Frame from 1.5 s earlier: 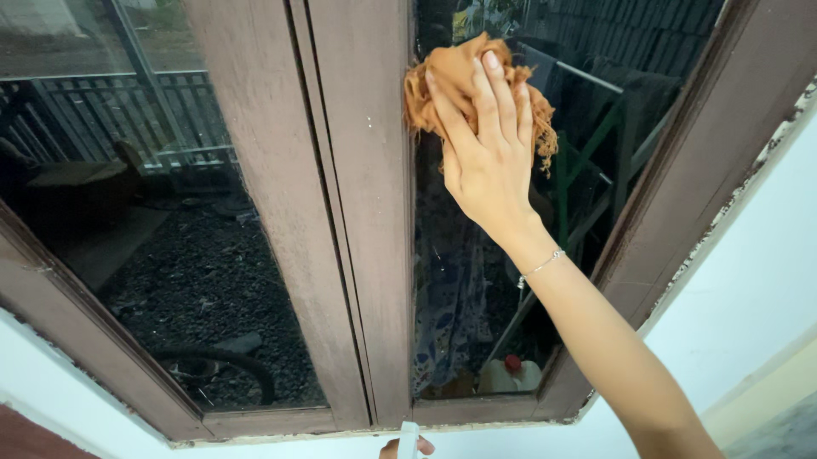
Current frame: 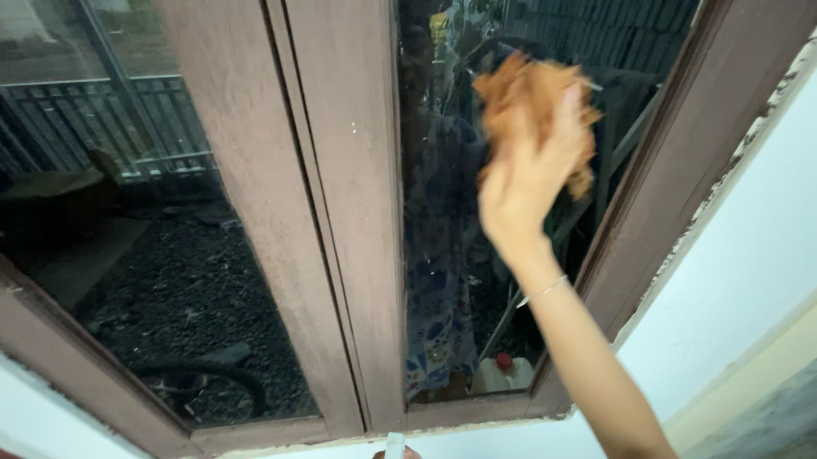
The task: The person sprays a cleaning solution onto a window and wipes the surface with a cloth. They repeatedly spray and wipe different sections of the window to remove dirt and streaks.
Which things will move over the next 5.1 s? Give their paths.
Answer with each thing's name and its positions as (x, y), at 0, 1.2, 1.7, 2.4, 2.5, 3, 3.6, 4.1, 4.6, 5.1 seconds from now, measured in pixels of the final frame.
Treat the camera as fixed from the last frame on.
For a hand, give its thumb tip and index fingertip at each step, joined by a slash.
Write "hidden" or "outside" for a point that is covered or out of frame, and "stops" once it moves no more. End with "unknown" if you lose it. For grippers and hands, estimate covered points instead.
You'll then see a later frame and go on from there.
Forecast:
orange-brown cloth: (536, 115) (583, 108) (539, 270) (573, 172) (583, 150) (557, 272) (442, 336) (529, 314) (437, 323) (526, 313)
white spray bottle: (394, 448) (407, 447) (423, 451) outside outside outside outside outside outside outside
left hand: (424, 450)/(423, 443) (422, 448)/(419, 445) (442, 450)/(433, 448) outside/(442, 458) outside outside outside outside/(405, 454) outside/(404, 446) outside/(398, 452)
right hand: (501, 144)/(512, 104) (557, 131)/(563, 88) (515, 279)/(521, 257) (550, 194)/(551, 159) (560, 177)/(561, 137) (534, 282)/(542, 258) (426, 350)/(425, 332) (508, 320)/(518, 304) (419, 339)/(422, 317) (507, 321)/(515, 309)

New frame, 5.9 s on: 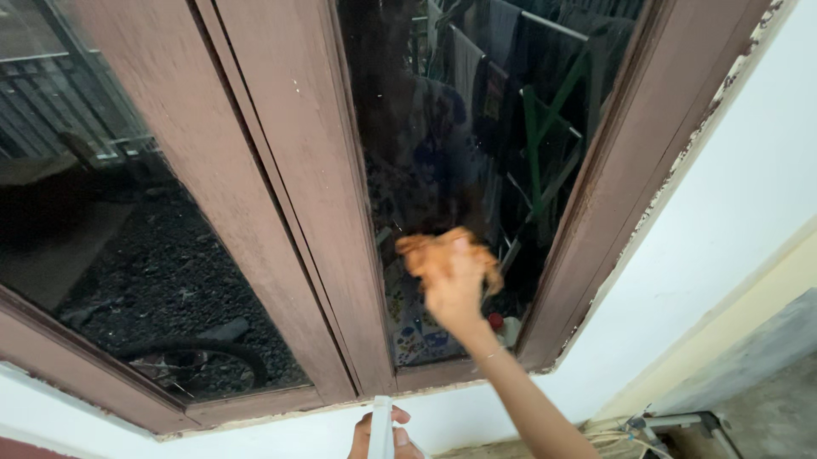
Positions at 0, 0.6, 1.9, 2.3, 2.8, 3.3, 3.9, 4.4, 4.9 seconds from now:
orange-brown cloth: (448, 261) (442, 265) (435, 282) (442, 209) (430, 72) (436, 278) (491, 199) (433, 172) (470, 258)
white spray bottle: (382, 431) (388, 435) (401, 430) (401, 434) (396, 434) (400, 434) (395, 435) (398, 426) (397, 424)
left hand: (402, 434)/(395, 419) (408, 433)/(400, 417) (416, 426)/(411, 425) (416, 426)/(411, 423) (415, 427)/(406, 422) (421, 438)/(409, 419) (412, 429)/(403, 423) (415, 421)/(409, 418) (412, 420)/(404, 416)
right hand: (434, 276)/(433, 258) (423, 284)/(427, 270) (422, 297)/(415, 280) (425, 236)/(419, 217) (403, 112)/(395, 63) (420, 297)/(413, 280) (468, 221)/(466, 190) (412, 204)/(408, 176) (452, 278)/(448, 261)

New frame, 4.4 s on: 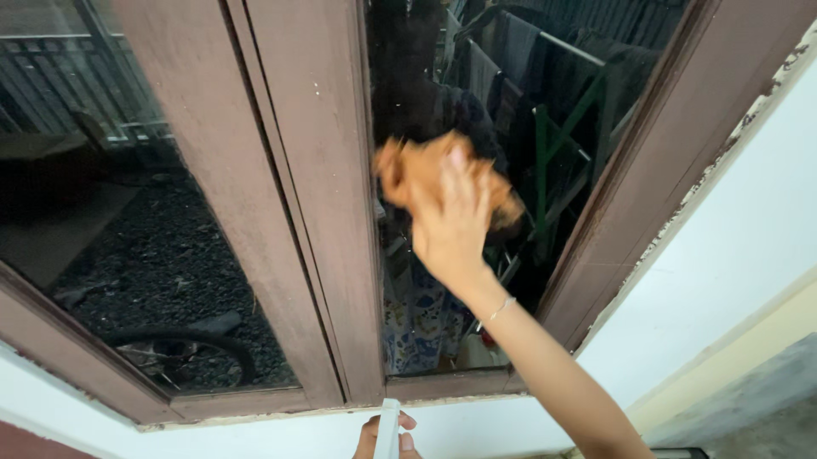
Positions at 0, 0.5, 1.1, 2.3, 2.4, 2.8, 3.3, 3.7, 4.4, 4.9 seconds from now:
orange-brown cloth: (443, 181) (472, 268) (504, 138) (583, 98) (572, 135) (491, 292) (506, 247) (511, 241) (428, 311) (485, 324)
white spray bottle: (388, 432) (387, 430) (377, 430) (376, 434) (373, 436) (372, 439) (366, 436) (349, 420) (359, 419) (372, 427)
left hand: (405, 428)/(399, 426) (402, 427)/(394, 422) (395, 429)/(388, 423) (398, 440)/(392, 428) (395, 441)/(391, 428) (393, 433)/(388, 417) (381, 430)/(377, 422) (365, 416)/(361, 408) (374, 420)/(370, 409) (388, 426)/(384, 413)
right hand: (420, 211)/(418, 183) (452, 287)/(450, 271) (471, 166)/(484, 125) (553, 128)/(568, 79) (541, 161)/(555, 116) (470, 300)/(478, 282) (489, 256)/(500, 228) (489, 250)/(509, 222) (406, 321)/(426, 304) (467, 330)/(479, 316)

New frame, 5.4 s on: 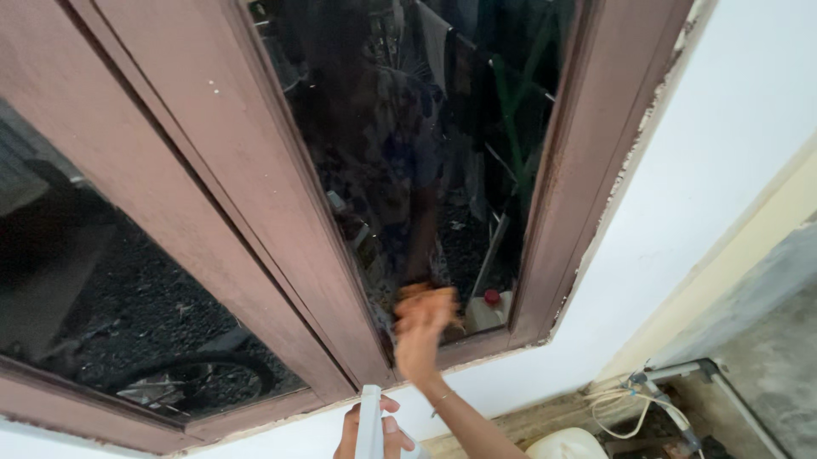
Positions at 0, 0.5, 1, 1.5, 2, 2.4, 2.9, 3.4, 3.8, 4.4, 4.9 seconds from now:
orange-brown cloth: (425, 307) (480, 274) (392, 281) (468, 246) (375, 204) (468, 197) (331, 19) (415, 280) (565, 336) (567, 333) (567, 317)
white spray bottle: (371, 427) (375, 420) (368, 430) (375, 444) (357, 432) outside (302, 458) outside (364, 401) (390, 390) (384, 406)
left hand: (391, 425)/(382, 401) (398, 425)/(388, 416) (383, 426)/(375, 407) (395, 434)/(388, 422) (378, 408)/(371, 393) (344, 431)/(342, 418) (324, 432)/(317, 413) (342, 436)/(335, 418) (388, 376)/(383, 364) (410, 363)/(406, 354) (404, 377)/(394, 367)
right hand: (409, 322)/(423, 300) (467, 288)/(472, 269) (381, 298)/(380, 277) (451, 263)/(455, 239) (363, 238)/(356, 209) (448, 213)/(442, 188) (316, 73)/(295, 14) (416, 300)/(399, 285) (570, 346)/(558, 322) (584, 337)/(574, 294) (583, 320)/(571, 279)

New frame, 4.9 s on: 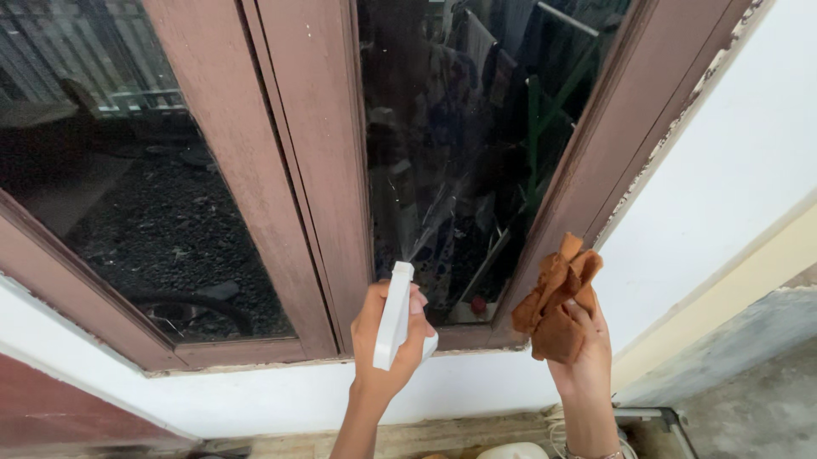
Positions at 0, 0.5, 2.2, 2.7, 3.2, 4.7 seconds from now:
orange-brown cloth: (558, 300) (592, 91) hidden (413, 279) (423, 220) (430, 138)
white spray bottle: (398, 321) (380, 340) (373, 388) (363, 387) (364, 379) (365, 369)
left hand: (419, 303)/(412, 294) (400, 322)/(397, 311) (394, 369)/(386, 354) (382, 367)/(376, 351) (384, 364)/(380, 348) (382, 357)/(381, 343)
right hand: (571, 302)/(568, 270) (587, 117)/(605, 69) unknown

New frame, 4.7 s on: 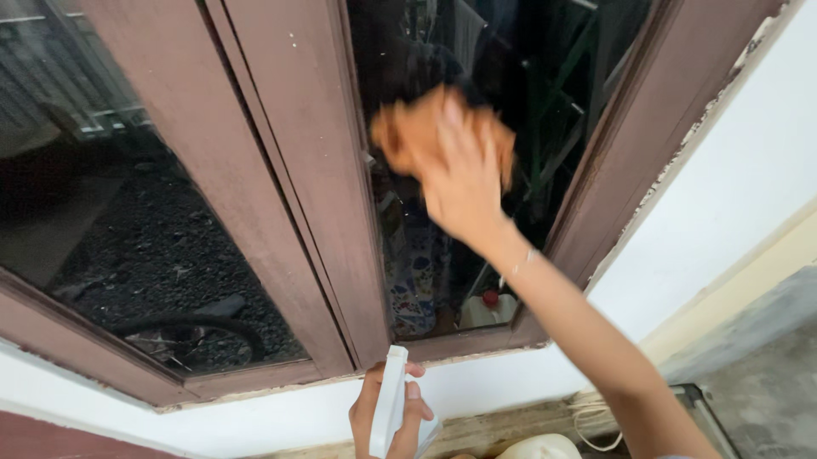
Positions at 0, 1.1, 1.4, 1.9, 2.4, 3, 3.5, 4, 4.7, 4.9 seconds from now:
orange-brown cloth: (442, 140) (417, 130) (532, 8) (441, 73) (427, 74) outside (572, 50) (525, 109) (542, 88) (548, 70)
white spray bottle: (393, 405) (397, 397) (396, 395) (396, 393) (401, 388) (414, 383) (410, 378) (410, 382) (407, 376) (404, 376)
left hand: (410, 390)/(408, 373) (417, 393)/(413, 380) (414, 395)/(410, 382) (410, 389)/(409, 378) (418, 380)/(415, 380) (430, 383)/(421, 379) (426, 381)/(419, 378) (417, 373)/(431, 376) (419, 372)/(424, 368) (425, 375)/(430, 375)
right hand: (426, 170)/(413, 144) (400, 163)/(385, 140) (504, 58)/(504, 8) (412, 103)/(406, 58) (401, 109)/(388, 74) (405, 46)/outside (541, 70)/(553, 18) (502, 123)/(497, 85) (517, 103)/(542, 56) (525, 89)/(546, 44)

